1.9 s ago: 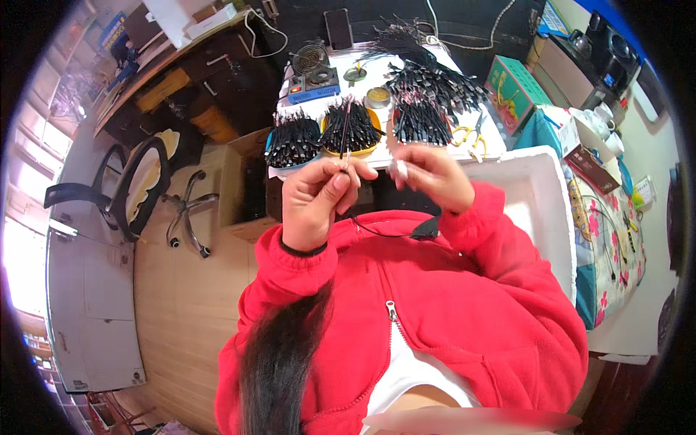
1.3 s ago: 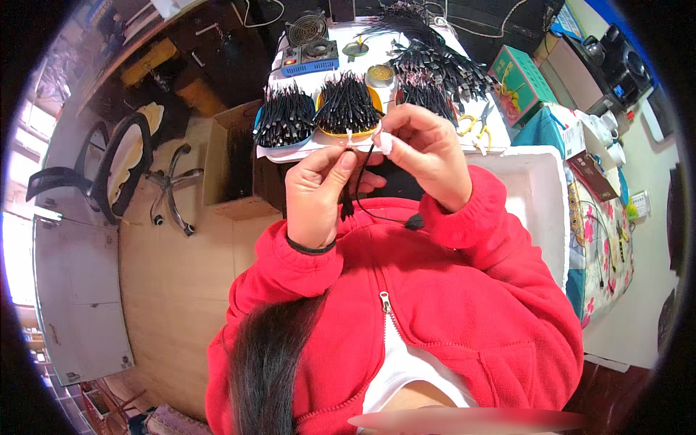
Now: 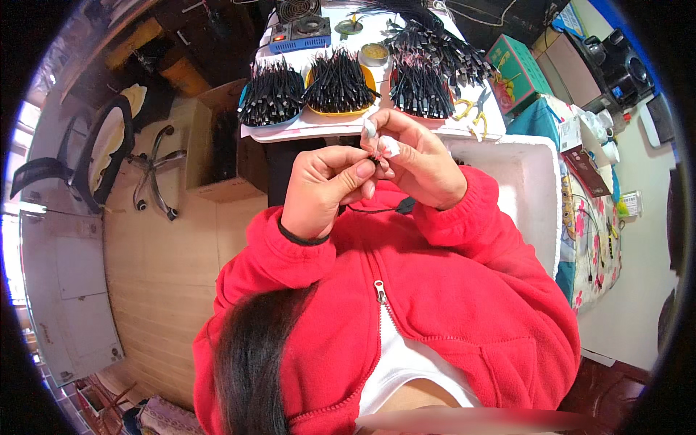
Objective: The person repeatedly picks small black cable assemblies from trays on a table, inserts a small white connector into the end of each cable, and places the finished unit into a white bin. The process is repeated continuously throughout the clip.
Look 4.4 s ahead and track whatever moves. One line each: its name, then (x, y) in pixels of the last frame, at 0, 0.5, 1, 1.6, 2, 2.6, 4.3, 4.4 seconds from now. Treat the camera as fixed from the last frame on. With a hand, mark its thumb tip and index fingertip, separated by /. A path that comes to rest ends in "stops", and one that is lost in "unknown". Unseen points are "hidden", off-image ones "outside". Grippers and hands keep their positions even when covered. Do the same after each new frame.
bunch of short black cables: (370, 163) (373, 159) (370, 171) (373, 187) (377, 193) (369, 189) (361, 236) (361, 236)
left hand: (367, 164)/(380, 162) (370, 162)/(379, 162) (373, 170)/(379, 170) (371, 191)/(377, 195) (379, 203)/(380, 201) (368, 193)/(369, 186) (353, 215)/(372, 212) (354, 215)/(373, 212)
right hand: (388, 141)/(372, 131) (377, 143)/(371, 126) (370, 158)/(389, 157) (397, 186)/(386, 171) (400, 190)/(399, 181) (397, 190)/(399, 175) (395, 216)/(396, 202) (395, 215)/(395, 203)

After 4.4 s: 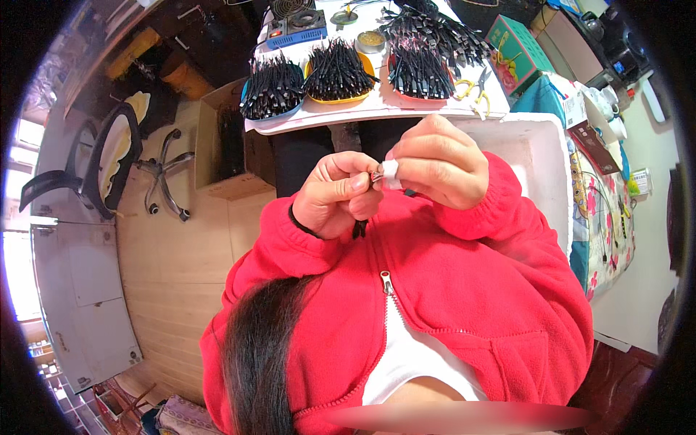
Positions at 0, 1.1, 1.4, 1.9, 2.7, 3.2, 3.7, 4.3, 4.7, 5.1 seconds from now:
bunch of short black cables: (363, 201) (374, 178) (382, 186) (377, 191) (377, 144) (304, 94) (291, 117) (331, 22) (294, 21) (294, 26)
left hand: (356, 181)/(374, 177) (369, 184)/(374, 174) (378, 189)/(383, 182) (373, 189)/(385, 180) (372, 142)/(379, 136) (360, 33)/(363, 34) (353, 44)/(353, 44) (327, 21)/(329, 17) (292, 21)/(292, 17) (292, 26)/(293, 22)
right hand: (397, 180)/(395, 163) (404, 183)/(400, 165) (401, 190)/(405, 181) (402, 190)/(405, 172) (391, 148)/(396, 132) (382, 145)/(376, 142) (381, 144)/(374, 142) (380, 154)/(376, 152) (378, 157)/(374, 156) (376, 158)/(372, 157)

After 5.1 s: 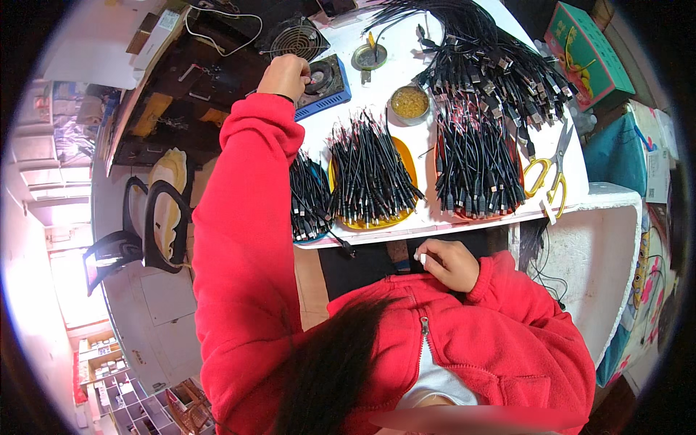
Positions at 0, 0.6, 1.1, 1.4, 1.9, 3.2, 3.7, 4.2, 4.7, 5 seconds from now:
bunch of short black cables: (308, 78) (297, 79) (377, 343) hidden (535, 233) hidden hidden hidden hidden hidden
short black connector cable: hidden hidden hidden hidden hidden (289, 167) (299, 247) (304, 264) (344, 304) (349, 313)
short black connector cable: hidden hidden hidden hidden hidden (359, 154) (357, 157) (375, 181) (355, 289) (357, 303)
left hand: (305, 79)/(305, 74) (295, 82)/(292, 75) (361, 352)/(370, 329) (336, 312)/(335, 269) (289, 222)/(290, 217) (277, 158)/(276, 158) (282, 218)/(296, 213) (283, 242)/(290, 236) (333, 286)/(336, 271) (341, 296)/(344, 281)
right hand: (425, 259)/(422, 255) (429, 265)/(427, 262) (378, 331)/(377, 305) (619, 379)/(610, 358) (534, 241)/(536, 249) (354, 138)/(374, 134) (350, 130)/(363, 124) (359, 151)/(371, 144) (363, 293)/(374, 290) (360, 306)/(373, 304)

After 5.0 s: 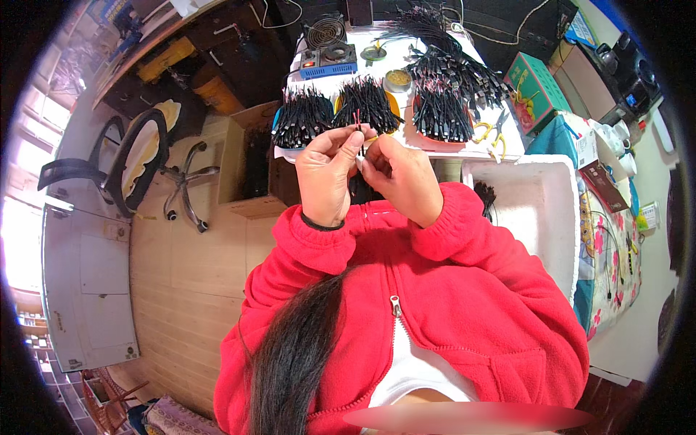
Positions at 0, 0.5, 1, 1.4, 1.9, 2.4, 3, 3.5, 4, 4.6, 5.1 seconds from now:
short black connector cable: (353, 165) (327, 167) (319, 159) (328, 156) (335, 156) (357, 176) (363, 191) (357, 190) (344, 182) (312, 193) (299, 195)
short black connector cable: (361, 158) (328, 168) (322, 161) (330, 159) (337, 157) (359, 176) (365, 191) (359, 190) hidden hidden hidden
left hand: (356, 136)/(359, 127) (321, 140)/(328, 138) (315, 140)/(323, 136) (324, 137)/(332, 136) (334, 139)/(340, 140) (357, 154)/(363, 152) (359, 163)/(368, 158) (354, 171)/(361, 173) (354, 179)/(357, 168) (313, 185)/(314, 179) (299, 192)/(300, 186)
right hand: (362, 164)/(374, 160) (367, 54)/(365, 50) (371, 79)/(362, 81) (370, 80)/(361, 81) (376, 83)/(368, 84) (372, 148)/(366, 141) (383, 154)/(379, 147) (373, 159)/(368, 158) (363, 157)/(350, 157) (388, 228)/(383, 221) (386, 224)/(387, 221)

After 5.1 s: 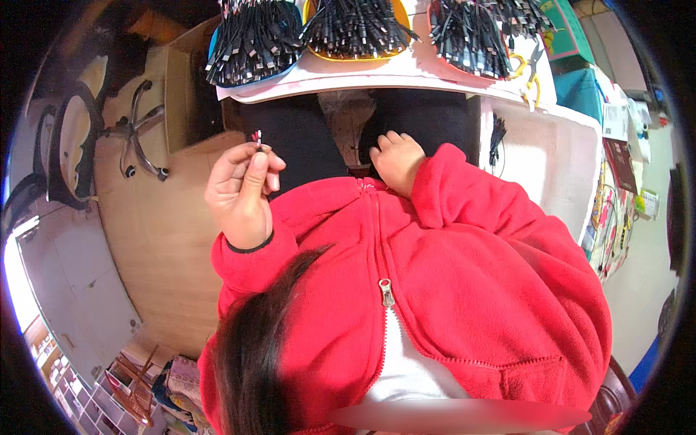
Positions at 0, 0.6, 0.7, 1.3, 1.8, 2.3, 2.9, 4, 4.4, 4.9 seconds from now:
short black connector cable: (260, 161) (218, 175) (215, 178) (218, 180) (262, 152) (333, 133) (284, 141) (199, 226) (204, 234) (201, 210)
left hand: (259, 158)/(260, 146) (213, 169)/(210, 161) (211, 175)/(209, 167) (214, 181)/(211, 170) (254, 149)/(260, 131) (324, 109)/(334, 95) (266, 116)/(277, 106) (198, 229)/(195, 222) (204, 238)/(200, 231) (203, 209)/(203, 203)
right hand: (378, 161)/(379, 155) (340, 165)/(345, 166) (325, 163)/(330, 164) (315, 169)/(318, 168) (387, 68)/(375, 43) (474, 10)/(482, 19) (517, 18)/(520, 18) (327, 177)/(334, 173) (338, 190)/(343, 186) (320, 175)/(323, 170)

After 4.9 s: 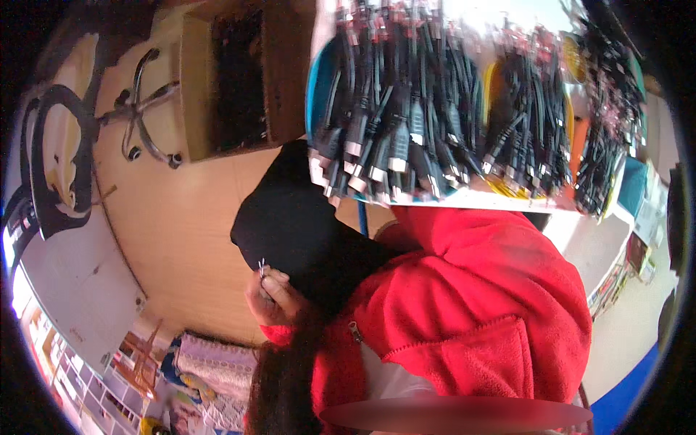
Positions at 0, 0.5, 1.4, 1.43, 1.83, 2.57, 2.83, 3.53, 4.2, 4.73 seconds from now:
short black connector cable: (264, 277) (344, 305) (463, 305) (472, 309) (536, 347) (543, 335) (542, 336) (531, 313) (518, 282) (527, 296)
short black connector cable: hidden hidden (594, 182) (608, 215) (555, 339) (551, 333) (549, 337) hidden hidden hidden
left hand: (268, 278)/(264, 268) (339, 307)/(343, 294) (472, 296)/(484, 276) (485, 298)/(498, 278) (556, 348)/(575, 325) (550, 339)/(560, 322) (548, 339)/(559, 323) (532, 317)/(537, 305) (520, 285)/(530, 270) (536, 293)/(546, 279)
right hand: (368, 192)/(372, 186) (532, 277)/(537, 266) (608, 177)/(592, 164) (605, 231)/(580, 223) (546, 352)/(522, 344) (568, 332)/(575, 318) (565, 341)/(567, 326) (557, 318)/(546, 307) (595, 27)/(604, 28) unknown

